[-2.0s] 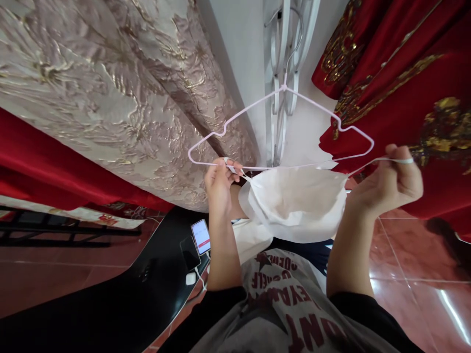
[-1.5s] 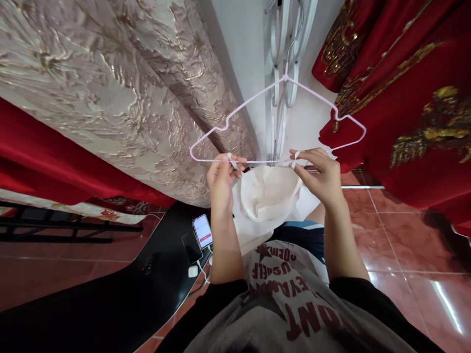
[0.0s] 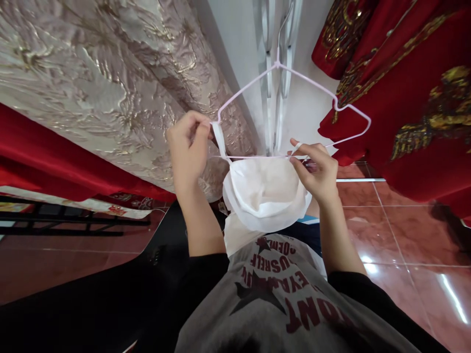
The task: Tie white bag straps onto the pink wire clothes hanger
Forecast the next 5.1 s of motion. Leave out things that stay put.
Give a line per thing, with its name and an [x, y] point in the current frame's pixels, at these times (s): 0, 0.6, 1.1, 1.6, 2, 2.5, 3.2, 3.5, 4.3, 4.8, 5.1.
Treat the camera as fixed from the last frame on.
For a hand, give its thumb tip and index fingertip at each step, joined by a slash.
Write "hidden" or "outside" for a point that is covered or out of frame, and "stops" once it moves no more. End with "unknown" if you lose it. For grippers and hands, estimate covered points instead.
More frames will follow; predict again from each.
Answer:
pink wire clothes hanger: [278, 114] [277, 113] [278, 111] [275, 114] [276, 113] [270, 113] [265, 114] [268, 115] [270, 113] [280, 114] [279, 115]
white fabric bag with straps: [266, 192] [266, 193] [281, 191] [266, 193] [264, 195] [258, 196] [268, 192] [267, 191] [264, 195] [257, 196] [266, 197]
left hand: [201, 122]/[210, 127] [208, 147]/[218, 155] [207, 146]/[219, 157] [215, 149]/[228, 157] [176, 149]/[200, 138] [214, 147]/[225, 155] [210, 146]/[223, 157] [211, 143]/[223, 157] [216, 152]/[221, 153] [197, 136]/[196, 128] [210, 122]/[216, 132]
right hand: [292, 158]/[288, 144] [345, 147]/[358, 130] [340, 122]/[350, 113] [274, 162]/[266, 157] [278, 161]/[267, 158] [273, 168]/[262, 158] [315, 131]/[320, 136] [335, 118]/[331, 108] [291, 153]/[280, 156] [300, 157]/[286, 157] [302, 158]/[286, 160]

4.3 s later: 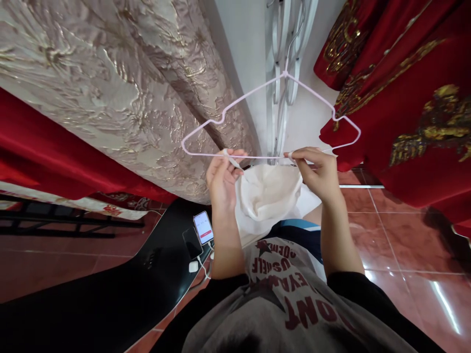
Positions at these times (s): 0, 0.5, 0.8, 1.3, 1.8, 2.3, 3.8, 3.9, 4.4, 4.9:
white fabric bag with straps: [269, 196] [263, 197] [272, 198] [272, 194] [289, 192] [277, 196] [271, 191] [272, 191] [272, 188] [292, 194]
left hand: [225, 153]/[228, 154] [208, 137]/[208, 129] [220, 125]/[225, 134] [217, 150]/[221, 155] [212, 150]/[216, 157] [215, 150]/[220, 157] [220, 148]/[229, 159] stops
right hand: [296, 156]/[285, 159] [304, 161]/[291, 161] [307, 161]/[291, 163] [308, 158]/[303, 153] [350, 135]/[361, 121] [316, 147]/[311, 142] [330, 146]/[336, 128] [323, 146]/[324, 133] [339, 119]/[337, 111] [375, 140]/[400, 119]

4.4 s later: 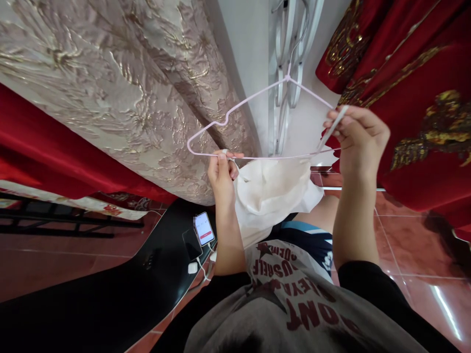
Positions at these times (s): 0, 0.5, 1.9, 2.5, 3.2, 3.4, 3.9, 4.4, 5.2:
pink wire clothes hanger: [280, 120] [289, 120] [287, 122] [288, 121] [288, 122] [289, 122] [293, 121] [290, 123] [283, 121]
white fabric bag with straps: [274, 190] [293, 196] [272, 198] [278, 198] [285, 195] [279, 196] [275, 195] [270, 195] [263, 196]
left hand: [222, 147]/[230, 160] [224, 148]/[232, 160] [220, 127]/[226, 137] [232, 151]/[231, 154] [228, 150]/[227, 154] [229, 150]/[228, 154] [247, 163]/[249, 162] [182, 143]/[198, 127] [221, 153]/[226, 150]
right hand: [342, 123]/[340, 114] [378, 144]/[403, 124] [297, 158]/[298, 146] [327, 154]/[335, 142] [340, 125]/[345, 119] [333, 129]/[347, 110] [284, 167]/[275, 160] [286, 169]/[277, 160] [277, 173]/[268, 161]

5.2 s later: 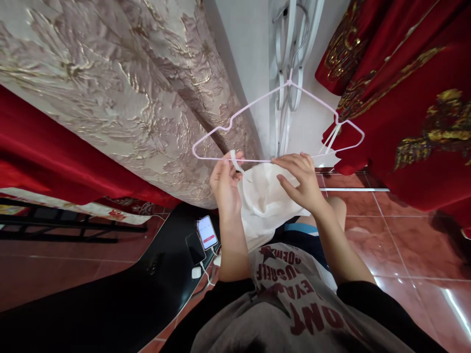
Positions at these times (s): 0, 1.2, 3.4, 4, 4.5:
pink wire clothes hanger: [284, 125] [284, 126] [290, 127] [292, 123] [296, 123]
white fabric bag with straps: [266, 199] [290, 193] [276, 199] [275, 197] [296, 194]
left hand: [224, 157]/[229, 154] [234, 153]/[236, 155] unknown
right hand: [279, 176]/[270, 164] [378, 144]/[391, 125] [300, 167]/[292, 163] [298, 169]/[289, 160] [369, 138]/[372, 127]

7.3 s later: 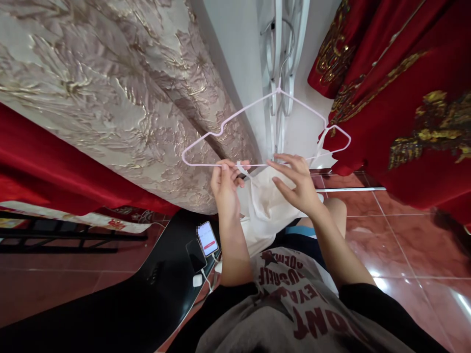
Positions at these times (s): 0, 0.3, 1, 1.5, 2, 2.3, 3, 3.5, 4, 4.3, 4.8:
pink wire clothes hanger: [273, 130] [274, 130] [276, 129] [279, 129] [285, 130] stops
white fabric bag with straps: [268, 202] [278, 200] [282, 196] [282, 205] [266, 199] [273, 202] [277, 201] [289, 197] [276, 200] stops
left hand: [227, 160]/[232, 167] [229, 160]/[234, 169] [226, 160]/[233, 169] [235, 159]/[238, 168] [192, 165]/[167, 157] [215, 149]/[193, 127] [214, 155]/[217, 159] [218, 158]/[224, 166] [220, 159]/[227, 168] [227, 162]/[236, 167] [195, 151]/[210, 139]
right hand: [278, 177]/[270, 160] [313, 155]/[318, 142] [349, 120]/[351, 109] [296, 160]/[290, 155] [299, 165]/[294, 155] [296, 168]/[292, 161] [293, 170]/[289, 165] [365, 144]/[375, 135] [335, 133]/[340, 134] [285, 169]/[278, 164] [295, 169]/[279, 163]

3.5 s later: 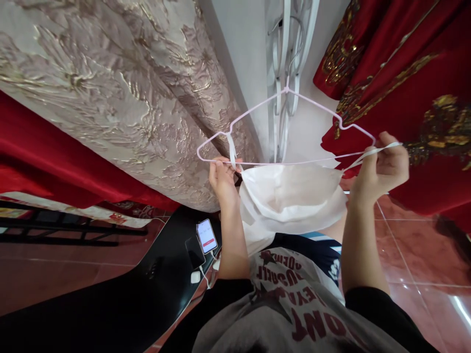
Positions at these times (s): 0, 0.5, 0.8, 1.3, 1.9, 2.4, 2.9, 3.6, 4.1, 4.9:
white fabric bag with straps: [290, 198] [277, 201] [275, 200] [277, 203] [280, 201] [281, 197] [292, 204] [262, 203] [277, 201] [281, 201]
left hand: [220, 156]/[225, 165] [222, 157]/[228, 166] [229, 161]/[237, 166] [196, 149]/[212, 137] [234, 157]/[242, 167] [231, 158]/[239, 169] [239, 156]/[245, 171] [198, 160]/[200, 151] [210, 134]/[220, 136] unknown
right hand: [368, 147]/[380, 138] [339, 135]/[344, 136] [287, 170]/[280, 164] [296, 170]/[281, 164] [308, 169]/[314, 150] [348, 128]/[347, 121] [341, 159]/[338, 151] [309, 164]/[299, 151] [304, 168]/[298, 151] [305, 167]/[294, 155]

